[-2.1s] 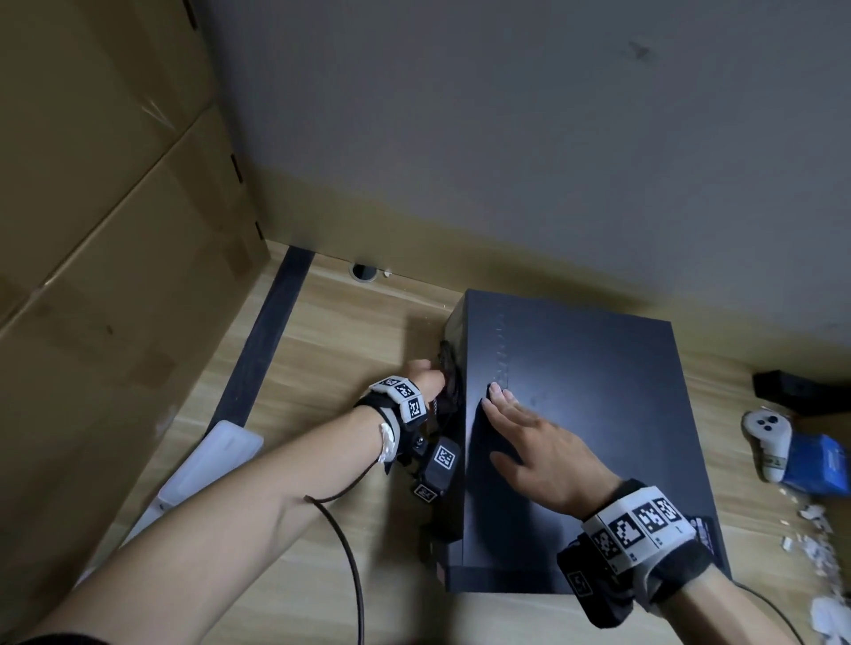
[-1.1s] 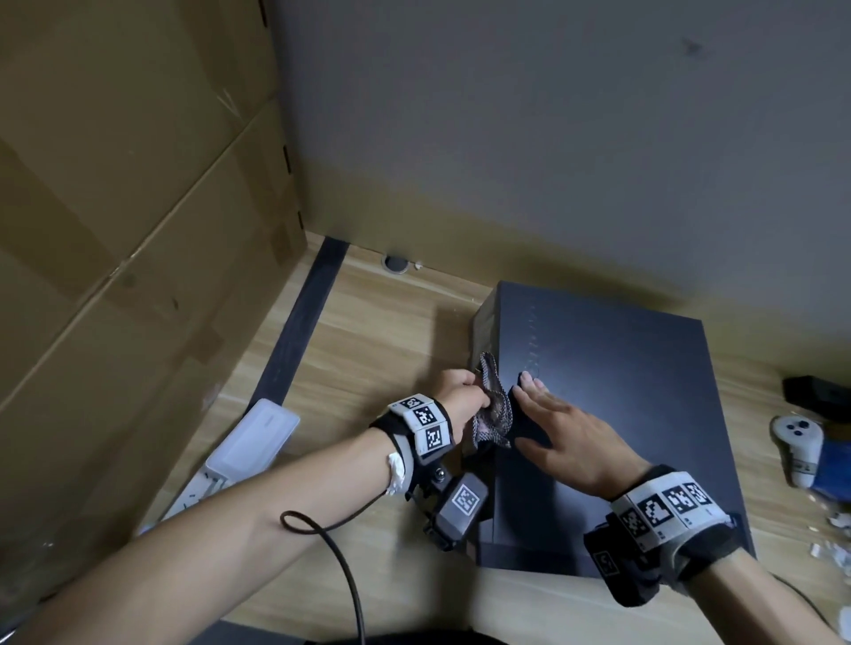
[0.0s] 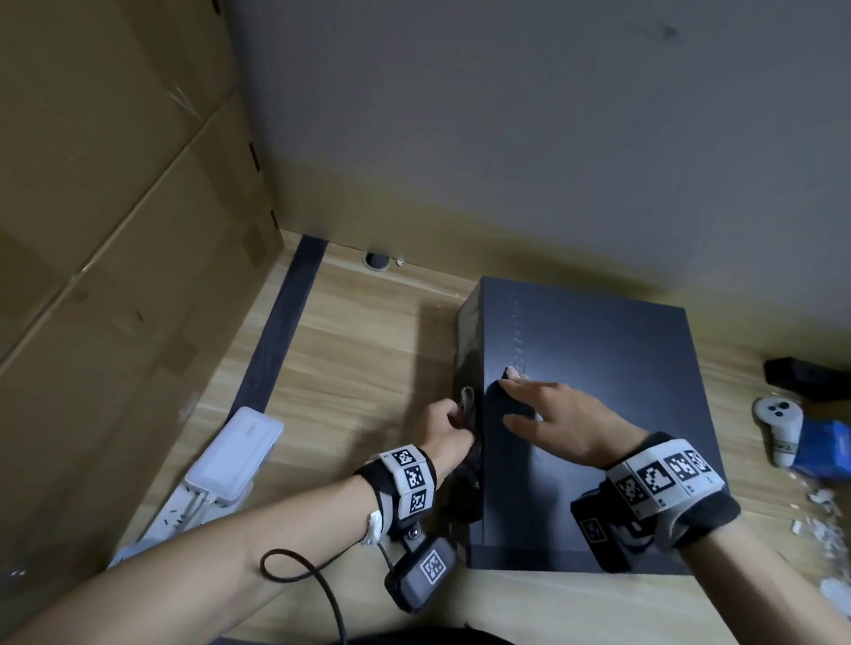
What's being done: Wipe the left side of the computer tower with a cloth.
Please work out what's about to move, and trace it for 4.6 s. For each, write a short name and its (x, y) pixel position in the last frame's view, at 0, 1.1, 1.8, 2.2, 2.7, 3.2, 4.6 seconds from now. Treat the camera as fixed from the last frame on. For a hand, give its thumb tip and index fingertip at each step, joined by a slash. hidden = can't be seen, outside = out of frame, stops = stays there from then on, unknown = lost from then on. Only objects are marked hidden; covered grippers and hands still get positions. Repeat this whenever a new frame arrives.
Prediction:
grey cleaning cloth: (467, 419) (458, 320) (465, 323) (462, 307) (456, 384) (463, 343) (470, 305)
left hand: (467, 437)/(474, 424) (453, 325)/(462, 324) (465, 335)/(472, 318) (469, 301)/(477, 309) (457, 377)/(460, 380) (472, 326)/(483, 328) (479, 272)/(488, 292)
right hand: (511, 416)/(502, 387) (524, 316)/(509, 273) (521, 317)/(509, 273) (512, 316)/(508, 274) (510, 316)/(508, 275) (514, 316)/(510, 274) (528, 321)/(509, 275)

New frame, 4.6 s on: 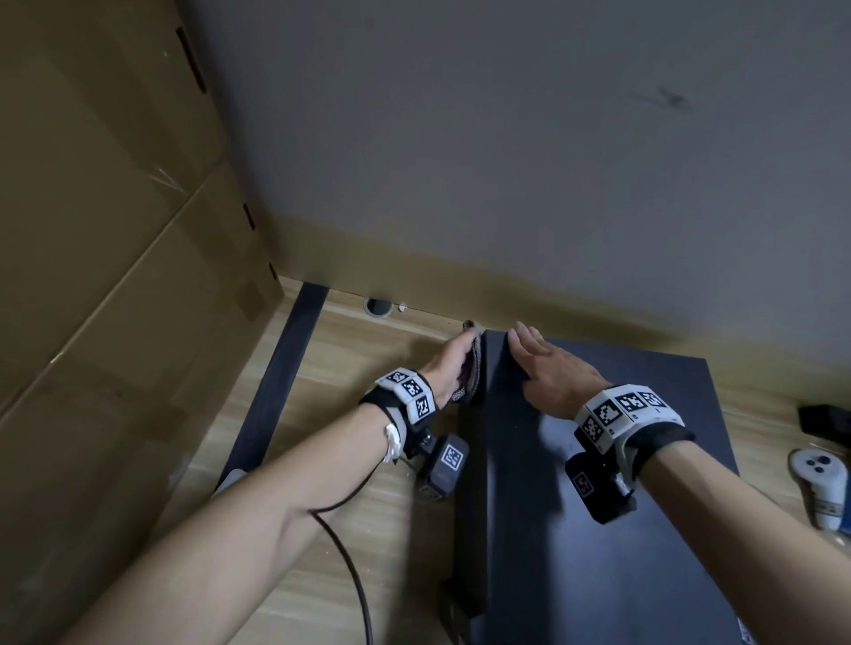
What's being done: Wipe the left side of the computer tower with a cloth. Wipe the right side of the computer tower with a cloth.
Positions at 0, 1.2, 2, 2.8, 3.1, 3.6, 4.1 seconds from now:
grey cleaning cloth: (471, 362) (464, 532) (448, 595) outside outside (508, 370) (516, 472)
left hand: (479, 328)/(491, 346) (456, 573)/(477, 535) (421, 620)/(445, 632) outside (452, 570)/(467, 561) (435, 439)/(458, 443) (470, 477)/(476, 459)
right hand: (533, 380)/(513, 327) (503, 527)/(496, 452) (536, 622)/(504, 533) outside outside/(522, 632) (500, 407)/(493, 375) (510, 535)/(497, 485)

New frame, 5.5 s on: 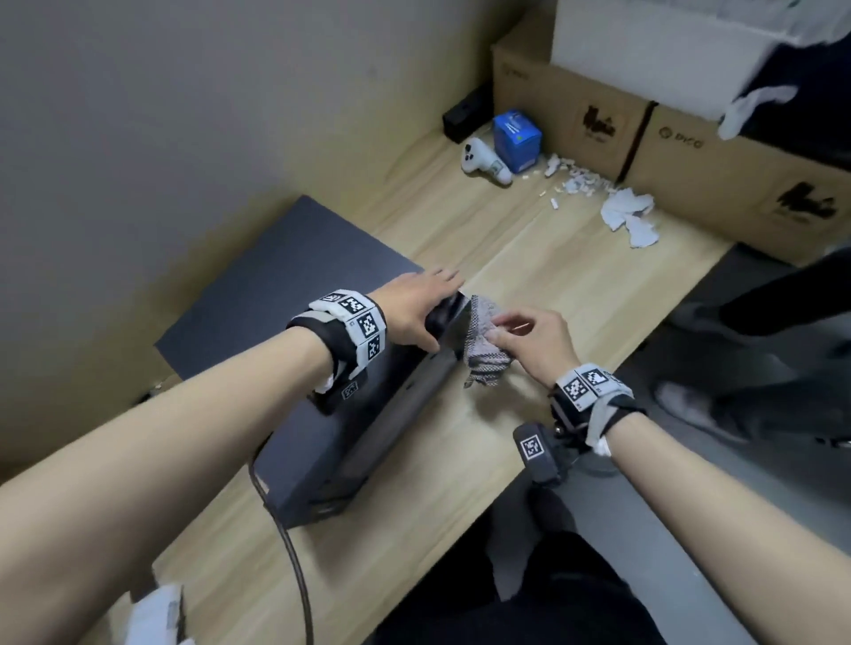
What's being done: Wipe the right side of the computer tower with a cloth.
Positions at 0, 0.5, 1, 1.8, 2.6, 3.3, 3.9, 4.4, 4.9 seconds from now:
grey cleaning cloth: (484, 342) (454, 359) (453, 343) (464, 352) (462, 359) (467, 345) (465, 353) (452, 369) (400, 460)
left hand: (440, 351)/(461, 275) (413, 376)/(463, 280) (414, 376)/(464, 279) (413, 375)/(463, 279) (414, 375)/(463, 279) (411, 374)/(462, 282) (412, 376)/(464, 283) (368, 411)/(446, 323) (368, 414)/(448, 324)
right hand: (488, 339)/(491, 328) (460, 362)/(454, 368) (454, 363)/(452, 332) (461, 350)/(468, 358) (468, 358)/(474, 359) (486, 347)/(481, 345) (476, 356)/(474, 347) (444, 386)/(450, 398) (398, 462)/(404, 477)

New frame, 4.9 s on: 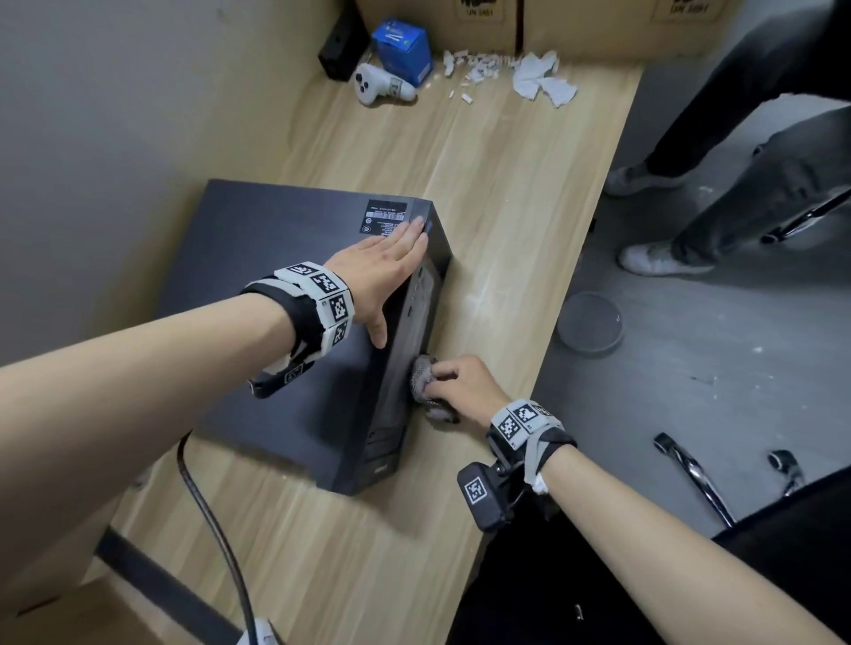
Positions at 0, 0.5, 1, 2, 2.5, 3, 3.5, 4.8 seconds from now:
grey cleaning cloth: (429, 387) (447, 368) (452, 270) (454, 296) (422, 273) (439, 292) (436, 333) (411, 328)
left hand: (380, 350)/(421, 228) (377, 349)/(417, 229) (377, 350)/(417, 228) (378, 349)/(419, 229) (381, 347)/(411, 222) (379, 350)/(411, 227) (379, 350)/(410, 228) (370, 418)/(387, 298)
right hand: (428, 391)/(441, 400) (454, 381)/(447, 331) (446, 294)/(444, 281) (444, 306)/(447, 299) (416, 294)/(408, 263) (439, 319)/(435, 321) (439, 354)/(441, 358) (405, 343)/(427, 356)

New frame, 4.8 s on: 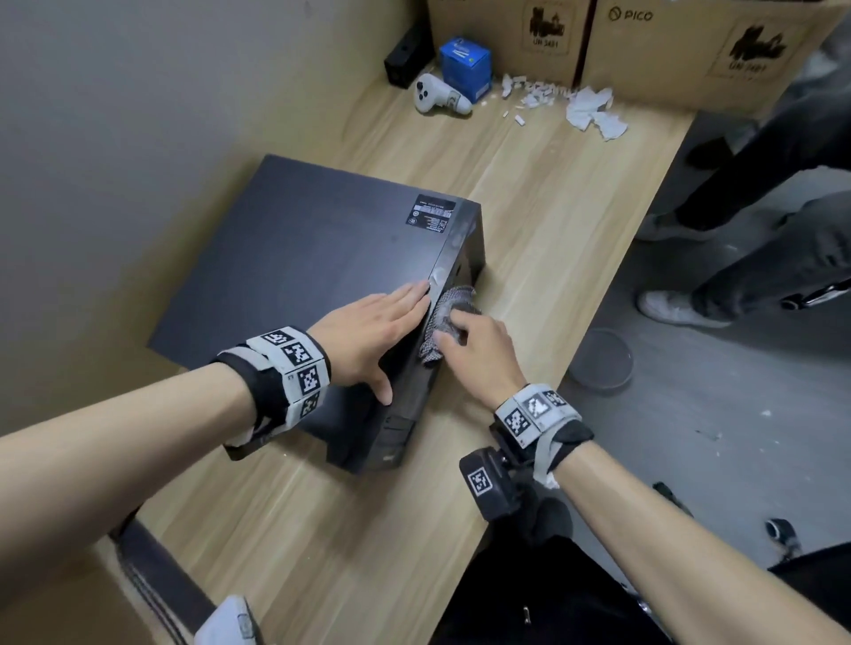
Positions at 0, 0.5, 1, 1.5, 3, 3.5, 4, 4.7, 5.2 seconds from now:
grey cleaning cloth: (445, 321) (444, 371) (436, 359) (456, 321) (450, 357) (420, 368) (390, 457) (400, 438) (390, 438)
left hand: (392, 402)/(427, 287) (389, 405)/(428, 294) (384, 406)/(426, 296) (387, 403)/(426, 293) (385, 405)/(423, 292) (354, 486)/(360, 354) (347, 483)/(366, 352) (334, 484)/(399, 360) (333, 484)/(396, 360)
right hand: (436, 335)/(457, 349) (443, 394)/(439, 390) (430, 385)/(434, 390) (453, 345)/(456, 350) (444, 365)/(456, 363) (418, 357)/(458, 381) (388, 450)/(420, 462) (396, 422)/(410, 442) (391, 422)/(422, 443)

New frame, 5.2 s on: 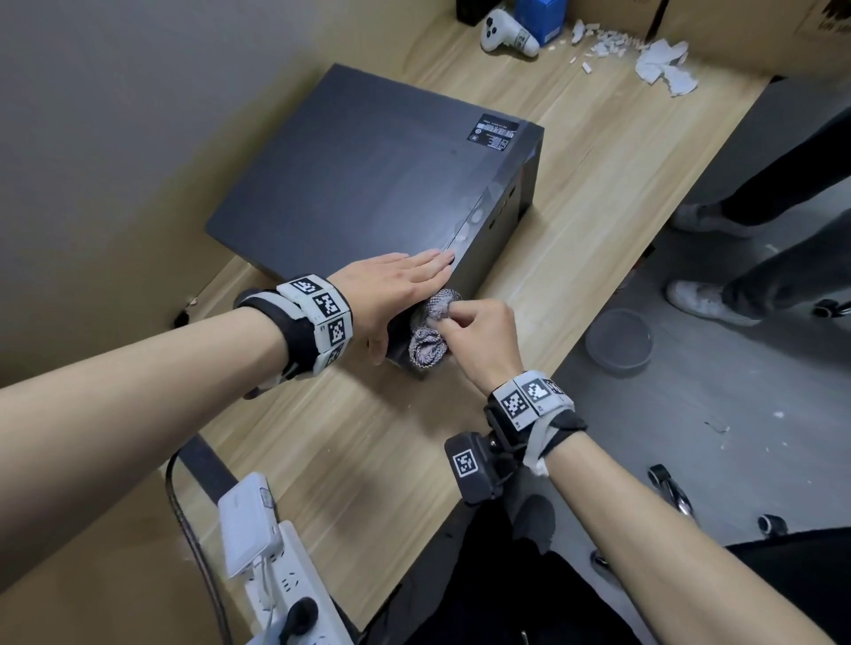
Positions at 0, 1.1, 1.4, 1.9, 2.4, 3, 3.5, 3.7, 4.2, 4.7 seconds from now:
grey cleaning cloth: (429, 331) (442, 353) (434, 366) (427, 354) (437, 362) (385, 339) (415, 313) (367, 324) (484, 146) (515, 130)
left hand: (371, 365)/(444, 262) (371, 366)/(445, 262) (369, 368)/(446, 263) (370, 368)/(447, 261) (372, 366)/(446, 263) (414, 313)/(453, 261) (356, 297)/(362, 275) (338, 292)/(347, 287) (346, 247)/(355, 240) (345, 327)/(320, 336)
right hand: (432, 318)/(461, 338) (458, 353)/(445, 355) (445, 360)/(431, 362) (429, 348)/(441, 360) (443, 369)/(443, 375) (398, 329)/(395, 335) (408, 309)/(432, 304) (369, 333)/(373, 319) (510, 157)/(501, 146) (517, 119)/(522, 119)

